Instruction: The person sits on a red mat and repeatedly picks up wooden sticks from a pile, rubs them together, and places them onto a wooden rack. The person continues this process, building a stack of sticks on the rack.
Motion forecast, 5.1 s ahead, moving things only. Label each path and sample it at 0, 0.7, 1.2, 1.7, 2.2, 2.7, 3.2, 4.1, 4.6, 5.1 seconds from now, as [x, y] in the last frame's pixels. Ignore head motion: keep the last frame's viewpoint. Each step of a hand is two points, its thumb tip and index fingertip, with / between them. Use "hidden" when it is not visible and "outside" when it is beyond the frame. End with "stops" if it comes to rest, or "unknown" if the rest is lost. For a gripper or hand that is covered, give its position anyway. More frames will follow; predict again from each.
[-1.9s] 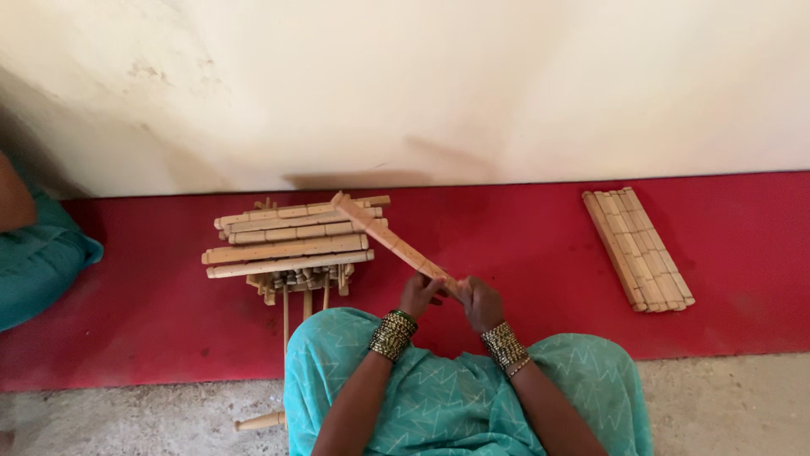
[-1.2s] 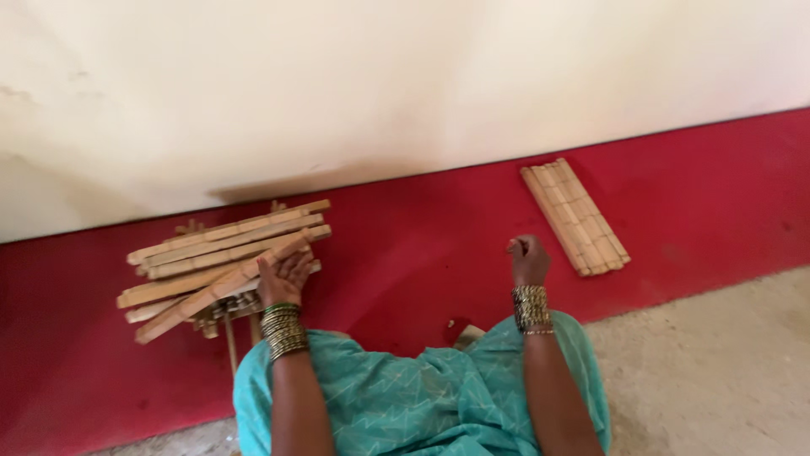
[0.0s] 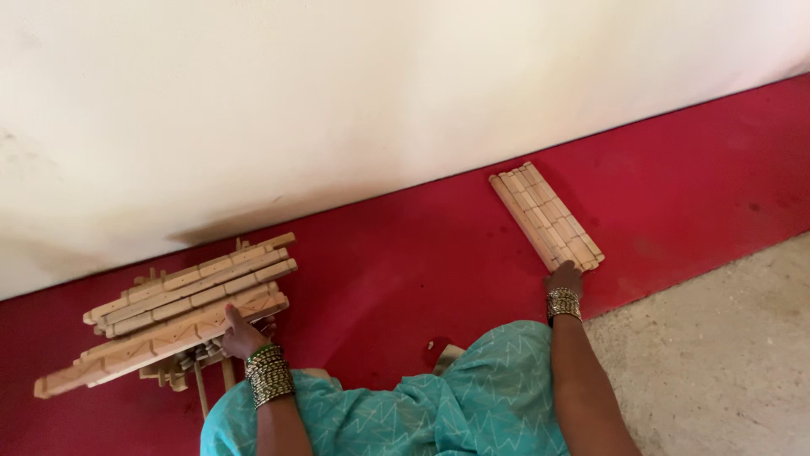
zigzag-patterned wooden stick: [161, 345] [190, 331] [214, 354] [202, 345] [197, 302] [204, 293] stops
plain tan wooden stick: [523, 227] [516, 231] [527, 237] [493, 253] [507, 260] [417, 286] [393, 297] [190, 304] [184, 308] [182, 315]
orange twisted cord: hidden hidden hidden [533, 227] hidden hidden hidden [427, 279] [438, 272] [530, 260]
left hand: [227, 303]/[249, 311] [256, 289]/[291, 315] [250, 297]/[284, 302] [254, 302]/[282, 311] [253, 280]/[286, 300] [387, 310]/[375, 285] [364, 300]/[360, 283] [209, 296]/[190, 294] [210, 296]/[160, 307] [226, 312]/[186, 313]
right hand: [541, 274]/[568, 265] [527, 270]/[543, 265] [555, 228]/[571, 233] [517, 220]/[532, 228] [538, 231]/[543, 234] [398, 286]/[401, 270] [434, 280]/[439, 273] [426, 280]/[423, 272] [439, 274]/[436, 265] [523, 259]/[526, 258]

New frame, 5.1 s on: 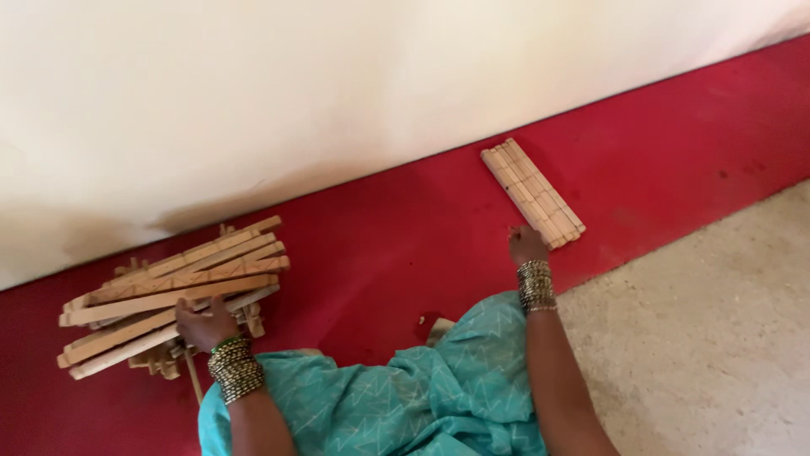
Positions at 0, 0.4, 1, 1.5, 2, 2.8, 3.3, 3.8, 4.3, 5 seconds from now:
plain tan wooden stick: [171, 300] [173, 297] [177, 293] [174, 293] [171, 294] [171, 294] [171, 294] [178, 301] [175, 318] [216, 390]
ringed wooden stick: [516, 199] [517, 196] [513, 188] [463, 236] [369, 245] [215, 255] [195, 241] [227, 231] stops
orange twisted cord: [514, 232] hidden hidden hidden hidden [404, 256] [402, 256] [404, 259] [527, 212] [532, 238]
left hand: [217, 295]/[175, 298] [211, 296]/[174, 297] [216, 289]/[178, 290] [223, 288]/[189, 285] [361, 281]/[335, 255] [230, 242]/[231, 249] [223, 245]/[184, 252] [214, 260]/[170, 260] [300, 266]/[271, 244] [326, 272]/[305, 247]
right hand: [507, 230]/[510, 230] [532, 239]/[550, 231] [541, 205]/[549, 209] [465, 203]/[481, 199] [381, 264]/[394, 251] [405, 265]/[412, 261] [404, 264]/[409, 260] [415, 258]/[409, 248] [507, 220]/[527, 220] [524, 232]/[545, 235]

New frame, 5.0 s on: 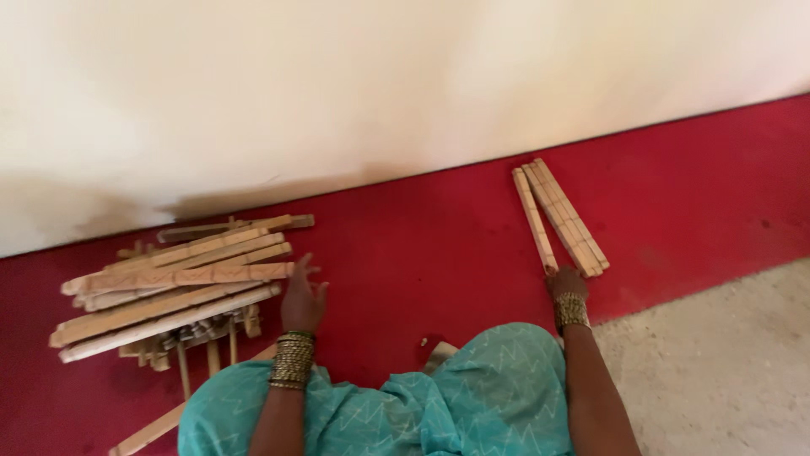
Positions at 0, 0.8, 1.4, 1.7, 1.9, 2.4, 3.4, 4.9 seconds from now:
ringed wooden stick: [535, 223] [420, 265] [388, 270] [317, 249] [278, 258] [133, 285] [148, 295] [145, 299]
orange twisted cord: [549, 272] [456, 242] [382, 264] [350, 274] [345, 283] [410, 274] [507, 259] hidden
left hand: [326, 284]/[308, 255] [338, 288]/[320, 256] [357, 291]/[342, 257] [348, 276]/[345, 257] [290, 260]/[294, 255] [162, 279]/[136, 292] [163, 294]/[141, 294] [392, 340]/[394, 309]
right hand: [541, 265]/[563, 271] [447, 227]/[452, 231] [348, 275]/[350, 246] [337, 285]/[345, 260] [336, 301]/[346, 277] [405, 283]/[416, 279] [494, 256]/[506, 264] [557, 253]/[568, 258]

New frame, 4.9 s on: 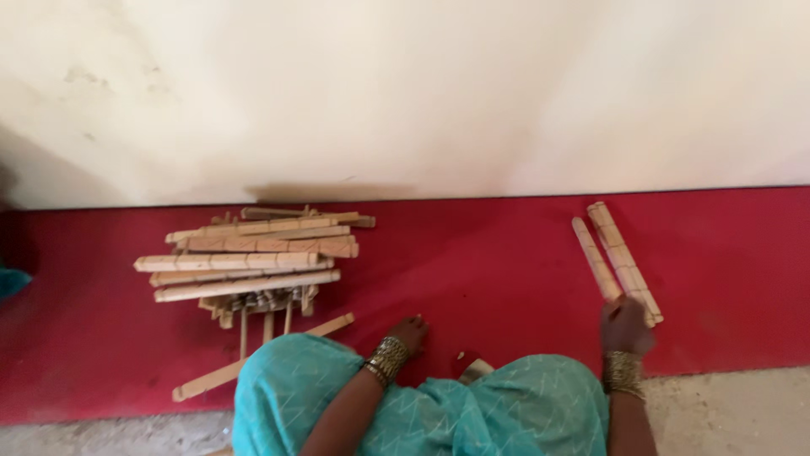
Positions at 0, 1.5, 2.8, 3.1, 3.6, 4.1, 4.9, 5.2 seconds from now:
ringed wooden stick: [597, 263] [374, 269] [258, 224] stops
ringed wooden stick: hidden [610, 271] [610, 271] [610, 271] [623, 259] [600, 260] [538, 322] [548, 324]
ringed wooden stick: hidden [622, 267] [622, 267] [622, 267] [636, 254] [607, 250] [490, 353] [443, 392]
orange twisted cord: hidden [424, 328] [463, 312] [530, 293] [570, 301] [606, 308] [610, 349] [612, 370]
left hand: [428, 350]/[434, 320] [391, 273]/[400, 272] [273, 252]/[239, 248] [280, 256]/[249, 250] [277, 265]/[250, 252] [289, 257]/[263, 243] [319, 264]/[289, 249] [323, 265]/[298, 250]
right hand: [610, 295]/[620, 302] [420, 321]/[429, 312] [465, 309]/[464, 298] [525, 293]/[538, 282] [647, 298]/[649, 305] [604, 305]/[632, 301] [599, 365]/[609, 367] [615, 340]/[608, 341]

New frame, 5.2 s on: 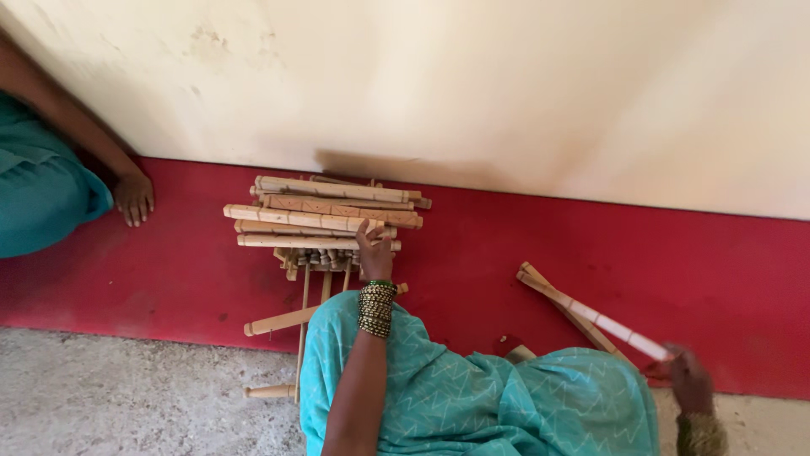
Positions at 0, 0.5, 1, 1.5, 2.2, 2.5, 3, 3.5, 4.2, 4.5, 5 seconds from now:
ringed wooden stick: [597, 318] [612, 280] [700, 236] [489, 272] [438, 246] [446, 254] [478, 270] [492, 263] [427, 234] [359, 218] [339, 194]
ringed wooden stick: [576, 319] [576, 319] [576, 319] [576, 319] [576, 319] [576, 319] [576, 319] [576, 319] [576, 319] [576, 319] [609, 291]
orange twisted cord: [656, 371] [685, 248] [782, 272] [502, 253] [442, 280] [448, 283] hidden hidden hidden hidden hidden
left hand: [388, 235]/[366, 218] [415, 244]/[404, 224] [450, 263]/[441, 239] [490, 302]/[485, 278] [453, 261]/[447, 241] [455, 267]/[453, 249] [484, 299]/[475, 269] [479, 318]/[475, 293] [452, 266]/[452, 270] [382, 227]/[386, 226] [380, 212]/[358, 200]
right hand: [664, 343]/[654, 344] [703, 246]/[693, 259] [794, 233]/[790, 237] [526, 235]/[521, 236] [449, 262]/[449, 242] [443, 293]/[463, 265] [485, 254]/[478, 239] [468, 261]/[486, 264] [449, 290]/[457, 284] [496, 290]/[502, 289] [569, 287]/[591, 283]

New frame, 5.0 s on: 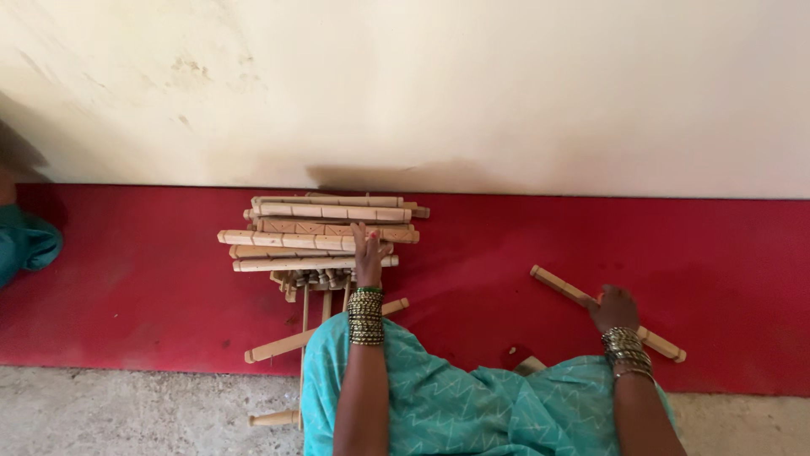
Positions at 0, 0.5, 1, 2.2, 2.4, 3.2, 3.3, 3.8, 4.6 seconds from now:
plain tan wooden stick: [327, 331] [327, 331] [327, 331] [327, 331] [327, 331] [327, 331] [327, 331] [326, 331] [383, 307]
ringed wooden stick: [607, 313] [576, 319] [499, 303] [453, 251] [426, 247] [444, 245] [488, 245] [603, 290] [603, 285]
left hand: [373, 228]/[352, 217] [444, 262]/[424, 232] [463, 273]/[467, 253] [468, 277]/[470, 265] [437, 257]/[435, 241] [450, 276]/[443, 254] [438, 287]/[432, 268] [396, 293]/[379, 297] [441, 281]/[442, 274]
right hand: [578, 292]/[602, 286] [546, 309]/[552, 295] [488, 298]/[492, 282] [465, 296]/[474, 281] [463, 298]/[472, 288] [496, 293]/[491, 307] [525, 284]/[517, 299] [572, 298]/[572, 324] [545, 307]/[548, 306]

